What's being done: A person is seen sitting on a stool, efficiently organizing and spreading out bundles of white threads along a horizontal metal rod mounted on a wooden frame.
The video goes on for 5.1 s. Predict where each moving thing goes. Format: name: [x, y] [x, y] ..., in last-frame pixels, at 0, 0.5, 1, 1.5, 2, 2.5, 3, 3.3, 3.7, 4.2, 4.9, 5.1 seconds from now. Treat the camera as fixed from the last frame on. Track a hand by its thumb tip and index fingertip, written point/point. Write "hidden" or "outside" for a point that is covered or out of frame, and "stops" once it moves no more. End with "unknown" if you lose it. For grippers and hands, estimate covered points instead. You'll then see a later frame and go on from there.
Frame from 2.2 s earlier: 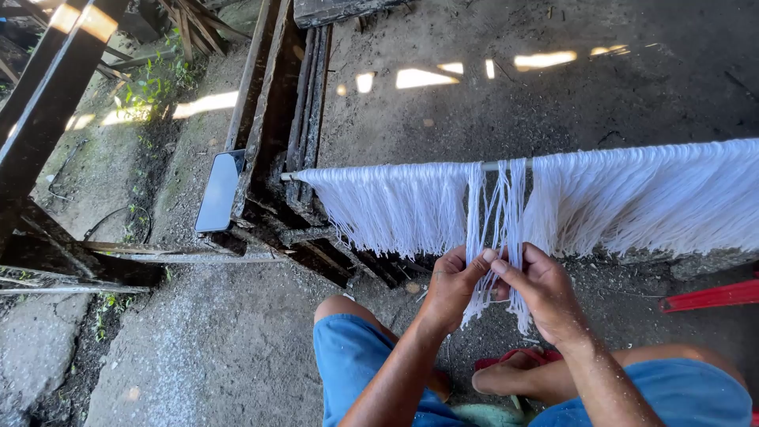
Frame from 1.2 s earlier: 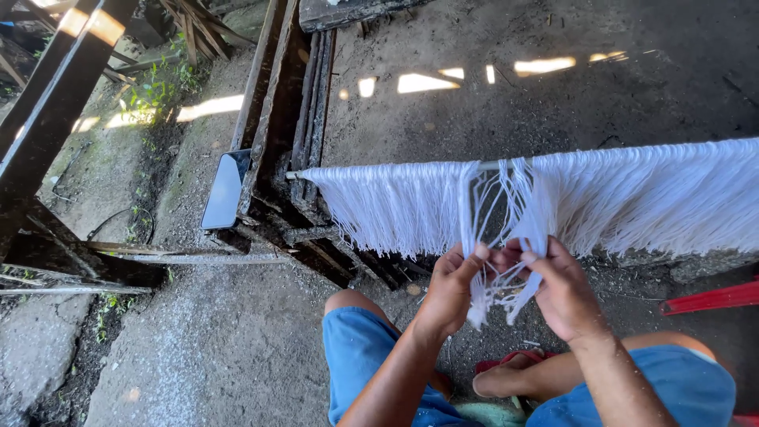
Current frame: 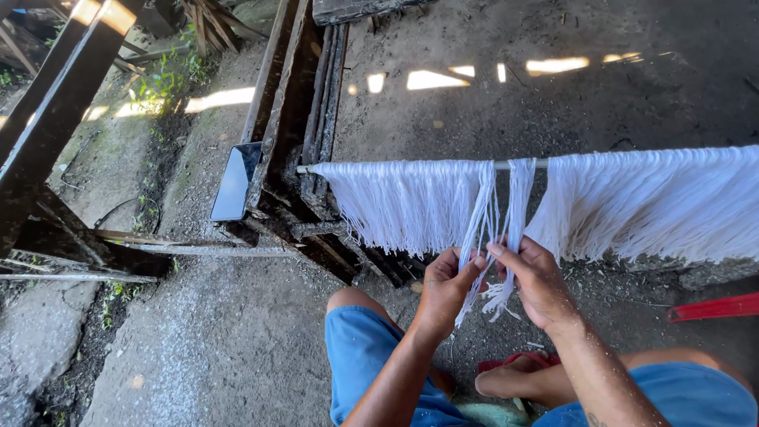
small bundle of white threads: [498, 235] [500, 234] [501, 236] [518, 236] [506, 233] [526, 235] [517, 234] [512, 238] [521, 233] [507, 242] [527, 241] [527, 244]
left hand: [485, 255]/[485, 259] [479, 255]/[477, 262] [503, 286]/[484, 297] [470, 266]/[469, 275] [500, 256]/[497, 264] [494, 265]/[491, 272] [485, 261]/[490, 273] [485, 272]/[486, 285] [491, 256]/[494, 264] [499, 309]/[505, 321] [485, 276]/[488, 278] [501, 286]/[500, 290]
right hand: [487, 245]/[490, 247] [501, 243]/[497, 249] [490, 257]/[488, 257] [523, 247]/[523, 251] [486, 269]/[491, 262] [532, 253]/[529, 247] [510, 258]/[511, 254] [492, 257]/[487, 254] [507, 255]/[509, 251] [488, 269]/[481, 269] [508, 272]/[507, 268] [506, 275]/[506, 272]

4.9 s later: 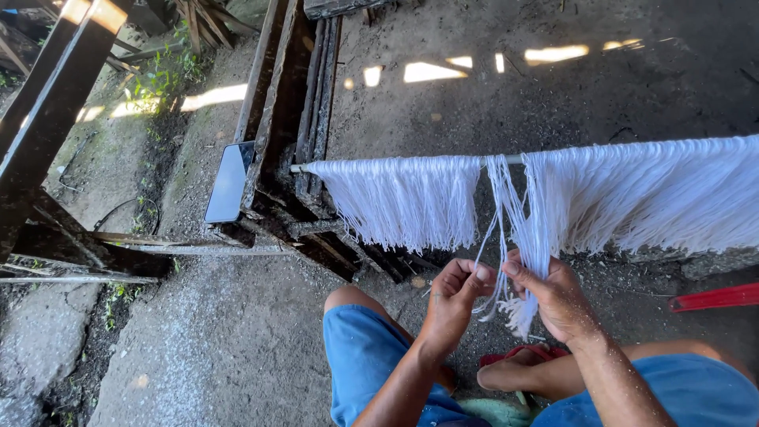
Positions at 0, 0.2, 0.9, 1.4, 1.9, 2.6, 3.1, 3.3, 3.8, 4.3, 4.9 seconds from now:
small bundle of white threads: [525, 237] [525, 240] [521, 239] [522, 244] [559, 203] [530, 184] [532, 193] [529, 235] [523, 244] [524, 244] [517, 237]
left hand: [484, 272]/[487, 275] [500, 283]/[500, 286] [501, 287]/[500, 297] [511, 321]/[512, 326] [446, 198]/[441, 186] [464, 176]/[468, 153] [463, 176]/[461, 159] [471, 175]/[469, 149] [528, 249]/[530, 244] [530, 270]/[524, 273] [522, 253]/[521, 254]
right hand: [508, 267]/[507, 264] [506, 270]/[506, 267] [500, 276]/[498, 278] [506, 277]/[490, 281] [596, 278]/[588, 268] [532, 170]/[526, 166] [523, 186]/[510, 199] [515, 268]/[503, 286] [530, 316]/[527, 320] [529, 258]/[533, 265] [541, 272]/[547, 275]

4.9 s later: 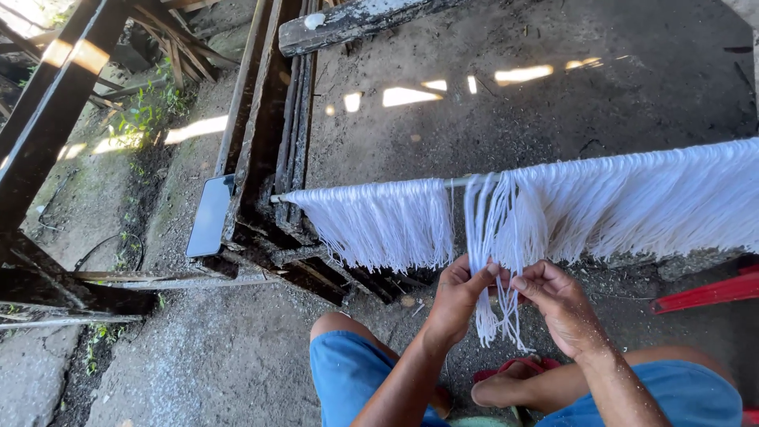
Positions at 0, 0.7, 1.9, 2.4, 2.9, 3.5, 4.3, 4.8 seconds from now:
left hand: [496, 266]/[495, 267] [491, 272]/[495, 280] [494, 286]/[496, 282] [479, 282]/[483, 287] [479, 271]/[482, 272] [473, 275]/[472, 278] [486, 299]/[491, 286] [465, 287]/[463, 289]
right hand: [517, 283]/[523, 286] [519, 287]/[522, 284] [511, 264]/[504, 259] [528, 261]/[517, 265] [499, 258]/[497, 256] [504, 265]/[497, 261] [470, 274]/[467, 271] [490, 277]/[490, 274]

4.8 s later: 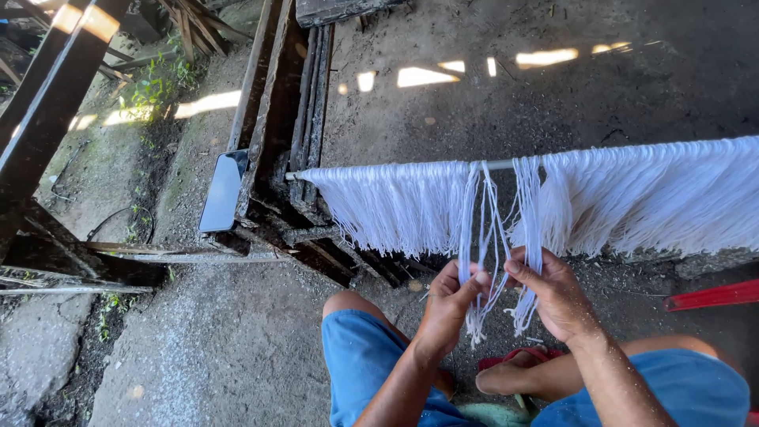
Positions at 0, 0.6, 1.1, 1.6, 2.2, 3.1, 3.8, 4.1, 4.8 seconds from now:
small bundle of white threads: [503, 241] [507, 240] [497, 243] [510, 241] [500, 234] [510, 236] [503, 236] [527, 237] [541, 208]
left hand: [484, 276]/[482, 278] [504, 294]/[505, 299] [501, 300]/[500, 297] [479, 270]/[480, 276] [471, 278]/[471, 281] [468, 274]/[468, 278] [484, 283]/[500, 297] [474, 294]/[487, 311] [464, 172]/[458, 149]
right hand: [509, 267]/[509, 264] [510, 271]/[506, 265] [489, 264]/[487, 264] [517, 256]/[513, 253] [485, 267]/[485, 268] [499, 268]/[495, 271] [481, 266]/[483, 272] [527, 260]/[520, 268] [534, 256]/[523, 239]

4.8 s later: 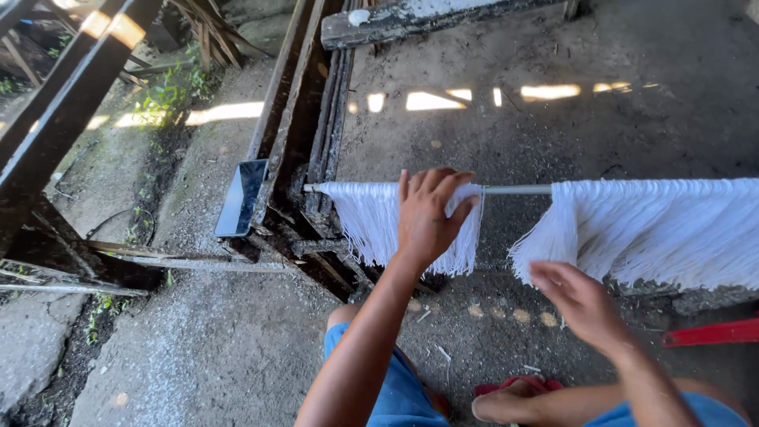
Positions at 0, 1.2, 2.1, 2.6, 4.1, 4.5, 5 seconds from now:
small bundle of white threads: [548, 237] [524, 268] [505, 268] [499, 261] [509, 269] [514, 267] [520, 268]
left hand: [478, 198]/[472, 176] [519, 245]/[508, 225] [513, 304]/[509, 311] [488, 294]/[484, 297] [507, 312]/[504, 308] [495, 313]/[489, 313] [505, 320]/[495, 325]
right hand: [540, 283]/[529, 266] [510, 318]/[495, 342] [538, 295]/[527, 287] [552, 291]/[552, 297] [509, 299]/[501, 292] [528, 299]/[517, 292] [528, 302]/[518, 294]

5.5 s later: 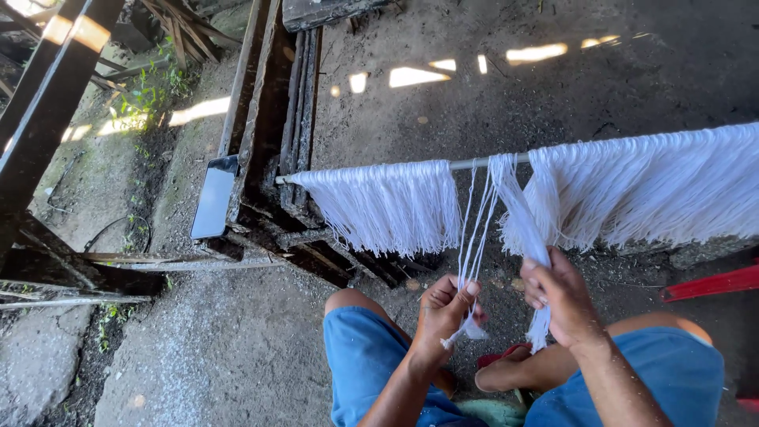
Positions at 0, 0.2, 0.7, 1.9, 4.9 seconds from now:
small bundle of white threads: [516, 237] [501, 239] [571, 229] [476, 200] [515, 259]
wide fringe of white threads: [384, 206] [384, 206] [384, 206] [374, 205] [405, 232]
left hand: [476, 288]/[475, 295] [496, 297]/[492, 314] [484, 301]/[483, 308] [443, 177]/[436, 159] [508, 300]/[508, 298]
right hand: [525, 265]/[531, 271] [484, 275]/[470, 268] [584, 279]/[581, 295] [462, 184]/[465, 180] [533, 297]/[532, 302]

